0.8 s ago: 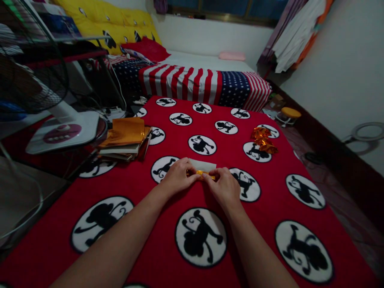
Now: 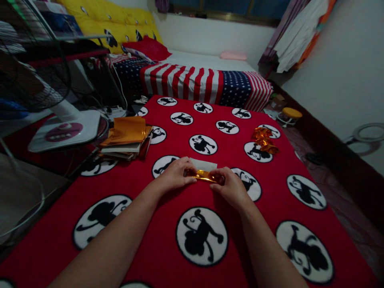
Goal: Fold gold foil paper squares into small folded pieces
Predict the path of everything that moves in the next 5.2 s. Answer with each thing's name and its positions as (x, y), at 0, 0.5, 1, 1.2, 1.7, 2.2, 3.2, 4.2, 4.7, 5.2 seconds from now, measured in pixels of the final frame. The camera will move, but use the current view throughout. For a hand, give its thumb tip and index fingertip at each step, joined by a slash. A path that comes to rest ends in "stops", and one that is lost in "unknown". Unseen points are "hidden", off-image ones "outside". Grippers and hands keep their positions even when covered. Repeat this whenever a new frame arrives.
left hand: (196, 180)/(198, 174) (199, 175)/(197, 174) (197, 173)/(196, 174) (198, 174)/(196, 174) (196, 175)/(196, 174) (192, 173)/(196, 174) (192, 170)/(195, 173) (199, 174)/(195, 167) (191, 173)/(189, 163) (191, 173)/(188, 163)
right hand: (212, 184)/(210, 175) (204, 173)/(211, 174) (203, 174)/(211, 173) (204, 175)/(211, 174) (210, 178)/(212, 174) (216, 181)/(213, 174) (215, 177)/(213, 174) (207, 175)/(213, 174) (219, 180)/(220, 172) (212, 172)/(216, 170)

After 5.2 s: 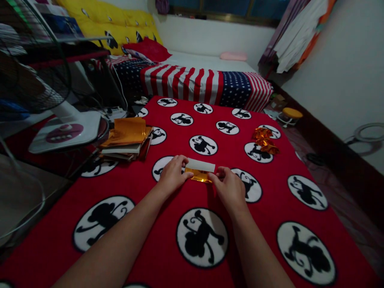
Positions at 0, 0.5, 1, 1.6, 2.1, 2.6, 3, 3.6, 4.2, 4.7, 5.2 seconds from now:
gold foil paper square with grey backing: (200, 170) (201, 168) (202, 163) (205, 164) (205, 166) (200, 161) (205, 163) (194, 156) (209, 160) stops
left hand: (191, 174)/(188, 164) (194, 172)/(189, 154) (198, 167)/(197, 170) (204, 166)/(201, 169) (203, 166)/(200, 170) (199, 162)/(195, 166) (202, 164)/(200, 165) (191, 157)/(188, 162) (210, 172)/(204, 170) (202, 167)/(198, 173) (210, 175)/(206, 172)
right hand: (212, 173)/(216, 170) (208, 173)/(210, 172) (210, 169)/(208, 172) (206, 170)/(207, 169) (210, 168)/(208, 169) (210, 165)/(209, 168) (203, 171)/(206, 166) (216, 164)/(217, 171) (211, 167)/(213, 172) stops

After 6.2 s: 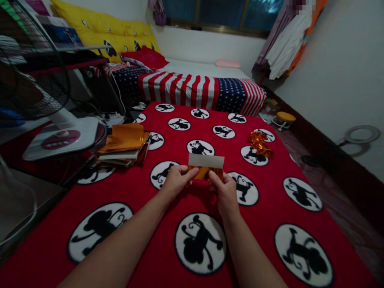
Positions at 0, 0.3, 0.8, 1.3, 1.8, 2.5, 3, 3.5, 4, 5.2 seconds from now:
gold foil paper square with grey backing: (206, 166) (207, 166) (201, 163) (203, 166) (203, 173) stops
left hand: (200, 169)/(192, 181) (200, 169)/(192, 182) (194, 167)/(186, 179) (198, 169)/(189, 181) (195, 169)/(190, 176) (199, 183)/(203, 183) (199, 182)/(203, 183) (195, 189)/(207, 184) (198, 182)/(205, 182) (202, 181)/(200, 184)
right hand: (210, 173)/(211, 178) (200, 174)/(202, 181) (225, 172)/(230, 184) (214, 170)/(216, 181) (210, 173)/(216, 170) (220, 182)/(212, 181) (213, 186)/(207, 186) (217, 190)/(209, 183) (210, 190)/(207, 185) (210, 186)/(209, 189)

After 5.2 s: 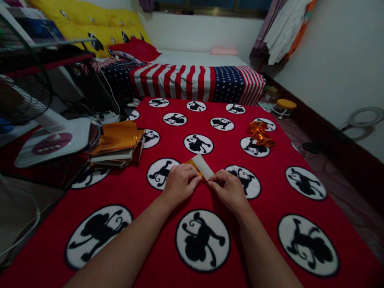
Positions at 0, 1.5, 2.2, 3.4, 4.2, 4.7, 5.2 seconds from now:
right hand: (210, 181)/(209, 184) (215, 189)/(207, 186) (216, 188)/(209, 185) (216, 189)/(208, 185) (214, 191)/(205, 182) stops

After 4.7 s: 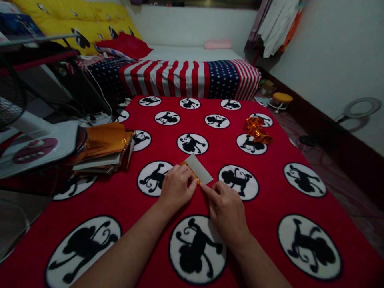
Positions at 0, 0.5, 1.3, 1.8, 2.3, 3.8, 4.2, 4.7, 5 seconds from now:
gold foil paper square with grey backing: (197, 171) (197, 171) (197, 172) (196, 171) (195, 170) (200, 167) (203, 166) (205, 164) (206, 164)
left hand: (194, 179)/(192, 183) (194, 179)/(192, 182) (193, 177)/(193, 180) (193, 179)/(192, 179) (194, 178)/(188, 161) (188, 166)/(188, 178) (196, 176)/(190, 161) (198, 173)/(194, 179) (200, 176)/(196, 187)
right hand: (209, 194)/(200, 184) (209, 195)/(200, 185) (209, 195)/(201, 185) (208, 177)/(210, 166) (195, 179)/(203, 181) (193, 173)/(192, 176) (196, 170)/(195, 173) (197, 169)/(198, 175) (199, 169)/(200, 176)

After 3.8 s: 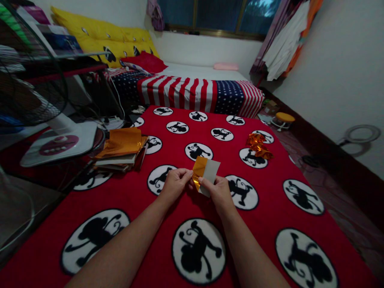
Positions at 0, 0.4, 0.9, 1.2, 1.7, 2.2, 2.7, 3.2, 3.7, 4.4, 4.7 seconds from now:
gold foil paper square with grey backing: (205, 174) (208, 173) (210, 171) (211, 171) (212, 173) (200, 178) (198, 178) stops
left hand: (195, 171)/(194, 182) (202, 181)/(196, 167) (204, 179)/(199, 184) (205, 181)/(200, 191) (201, 176)/(197, 173) (192, 181)/(193, 181) (190, 182)/(190, 182) (190, 185)/(191, 182) stops
right hand: (199, 178)/(197, 181) (202, 176)/(200, 179) (203, 175)/(203, 181) (204, 174)/(204, 182) (205, 175)/(205, 178) (211, 173)/(213, 172) (204, 192)/(197, 189) (200, 193)/(195, 191) (198, 191)/(194, 189) (199, 185)/(200, 189) (199, 184)/(202, 189)

